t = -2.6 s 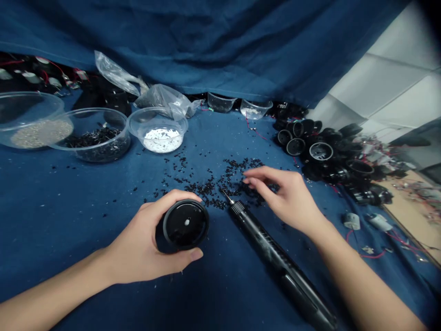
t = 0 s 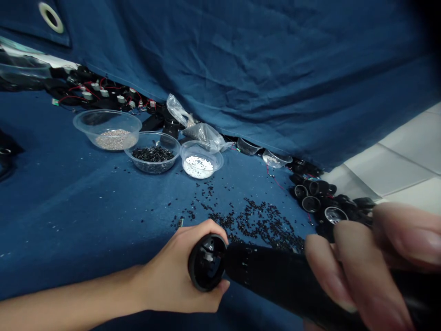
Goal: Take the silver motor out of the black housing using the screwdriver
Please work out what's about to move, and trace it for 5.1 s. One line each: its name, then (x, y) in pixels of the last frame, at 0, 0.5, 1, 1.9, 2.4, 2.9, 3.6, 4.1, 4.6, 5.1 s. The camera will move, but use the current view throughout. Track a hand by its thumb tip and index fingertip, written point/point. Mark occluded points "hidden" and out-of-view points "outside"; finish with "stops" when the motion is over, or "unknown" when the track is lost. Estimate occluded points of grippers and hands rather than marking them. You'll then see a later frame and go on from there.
black housing with silver motor: (208, 262) (207, 262) (208, 266) (207, 280) (219, 260) (230, 254) (281, 266) (265, 277) (271, 284) (302, 259)
black electric screwdriver: hidden hidden hidden hidden outside (264, 284) (273, 294) stops
left hand: (220, 286)/(223, 253) (219, 287)/(221, 256) (214, 315)/(222, 273) outside/(216, 314) (218, 315)/(244, 245) (236, 292)/(240, 258) (254, 272)/(277, 251) (242, 284)/(244, 276) (245, 286)/(247, 280) (256, 289)/(263, 265)

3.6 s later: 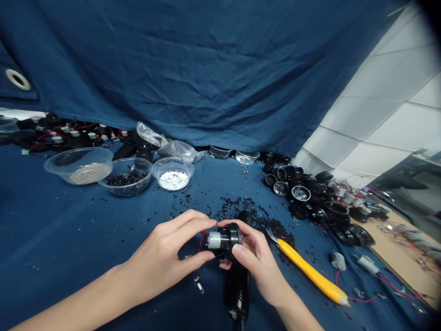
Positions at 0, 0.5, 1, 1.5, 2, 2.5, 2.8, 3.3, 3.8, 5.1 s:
black housing with silver motor: (227, 241) (221, 255) (224, 258) (244, 231) (246, 235) (236, 239) (241, 239) (244, 237) (253, 224) (109, 297)
left hand: (210, 252)/(221, 229) (204, 265)/(206, 258) (206, 266)/(208, 261) (202, 260)/(217, 245) (181, 224)/(212, 226) (211, 278)/(217, 242) (199, 244)/(203, 240) (201, 241)/(203, 238) (200, 230)/(202, 231) (138, 313)/(151, 254)
right hand: (228, 248)/(217, 227) (222, 276)/(213, 236) (224, 289)/(214, 236) (256, 220)/(230, 228) (257, 217)/(228, 236) (243, 231)/(227, 230) (247, 227)/(229, 233) (252, 221)/(229, 229) (260, 209)/(243, 227) outside

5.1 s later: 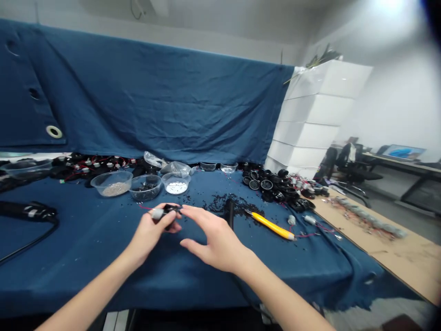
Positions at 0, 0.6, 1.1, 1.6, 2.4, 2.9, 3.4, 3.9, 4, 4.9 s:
black housing with silver motor: (167, 212) (103, 216) stops
round black plastic disc: hidden hidden hidden hidden hidden hidden (200, 211) (200, 212) (201, 211) (207, 226)
left hand: (181, 211)/(178, 207) (111, 216)/(100, 210) (167, 211)/(163, 193) (190, 207)/(189, 199) (189, 210)/(190, 202) (189, 210)/(189, 202) (203, 217)/(202, 204) (203, 213)/(199, 215) (203, 212)/(199, 214) (205, 232)/(215, 212)
right hand: (187, 242)/(181, 210) (238, 207)/(237, 214) (241, 204)/(242, 207) (275, 197)/(281, 192) (270, 192)/(276, 189) (269, 196)/(273, 195) (206, 206)/(206, 206) (207, 214)/(207, 213) (209, 211)/(208, 211) (222, 205)/(218, 202)

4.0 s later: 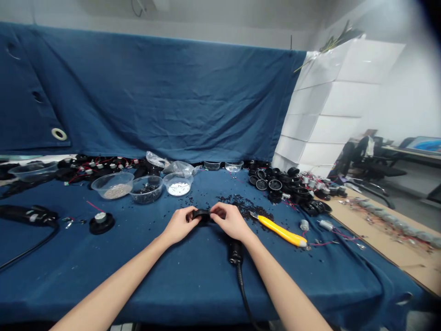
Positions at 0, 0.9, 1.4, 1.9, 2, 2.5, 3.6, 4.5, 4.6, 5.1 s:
round black plastic disc: (203, 215) (210, 231) (211, 235) (211, 235) (211, 235) (211, 235) (211, 235) (166, 228) stops
small silver motor with red wires: (305, 225) (305, 225) (303, 224) (302, 224) (300, 222) (293, 166) (254, 182) (209, 186) (213, 188) (225, 196)
left hand: (204, 216)/(201, 218) (207, 238)/(218, 217) (201, 214)/(205, 215) (201, 213)/(205, 215) (199, 211)/(204, 212) (187, 184)/(186, 184) (200, 187)/(196, 189) (165, 220)/(170, 219) (181, 218)/(186, 216) (208, 232)/(208, 238)
right hand: (212, 216)/(210, 215) (226, 208)/(221, 205) (280, 195)/(279, 195) (294, 216)/(310, 230) (292, 218)/(306, 229) (293, 161)/(289, 166) (252, 178)/(252, 184) (212, 181)/(208, 189) (215, 182)/(213, 190) (227, 190)/(219, 192)

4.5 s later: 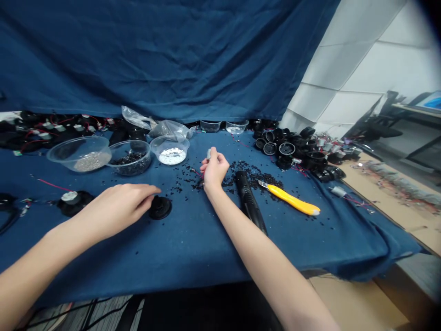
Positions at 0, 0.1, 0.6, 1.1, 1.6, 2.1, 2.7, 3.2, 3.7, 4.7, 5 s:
small silver motor with red wires: (210, 154) (216, 157) (235, 166) (222, 191) (216, 205) (207, 219) (213, 211) (211, 200) (210, 198) (209, 200) (210, 202)
left hand: (155, 201)/(162, 198) (177, 199)/(184, 194) (212, 210)/(212, 216) (206, 209)/(210, 213) (204, 210)/(208, 214) (203, 209)/(205, 214) (202, 206)/(205, 210) (202, 206)/(206, 209) (203, 208)/(207, 211) stops
right hand: (213, 147)/(209, 157) (218, 148)/(215, 158) (237, 160)/(225, 162) (218, 187)/(213, 187) (213, 201)/(206, 206) (214, 209)/(205, 208) (223, 213)/(210, 213) (218, 206)/(211, 202) (206, 206)/(209, 202) (206, 207)/(207, 204) (205, 207)/(207, 206)

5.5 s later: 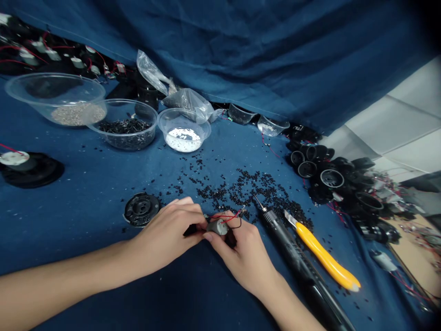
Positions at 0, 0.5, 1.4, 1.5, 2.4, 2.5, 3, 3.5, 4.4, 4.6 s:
small silver motor with red wires: (218, 227) (219, 227) (217, 227) (217, 228) (215, 229) (216, 227) (217, 228) (217, 224) (215, 223) (227, 220)
left hand: (207, 234)/(204, 238) (208, 233)/(204, 239) (204, 232)/(217, 216) (204, 231)/(218, 217) (199, 233)/(217, 217) (200, 234)/(217, 218) (214, 233)/(206, 233) (210, 231)/(203, 234) (205, 231)/(208, 229) (210, 229)/(219, 221)
right hand: (209, 233)/(211, 230) (206, 233)/(209, 229) (203, 235)/(207, 228) (204, 235)/(207, 227) (205, 235)/(206, 229) (206, 235)/(208, 230) (206, 233)/(210, 229) (203, 232)/(207, 227) (205, 232)/(211, 232) (217, 223)/(213, 231)

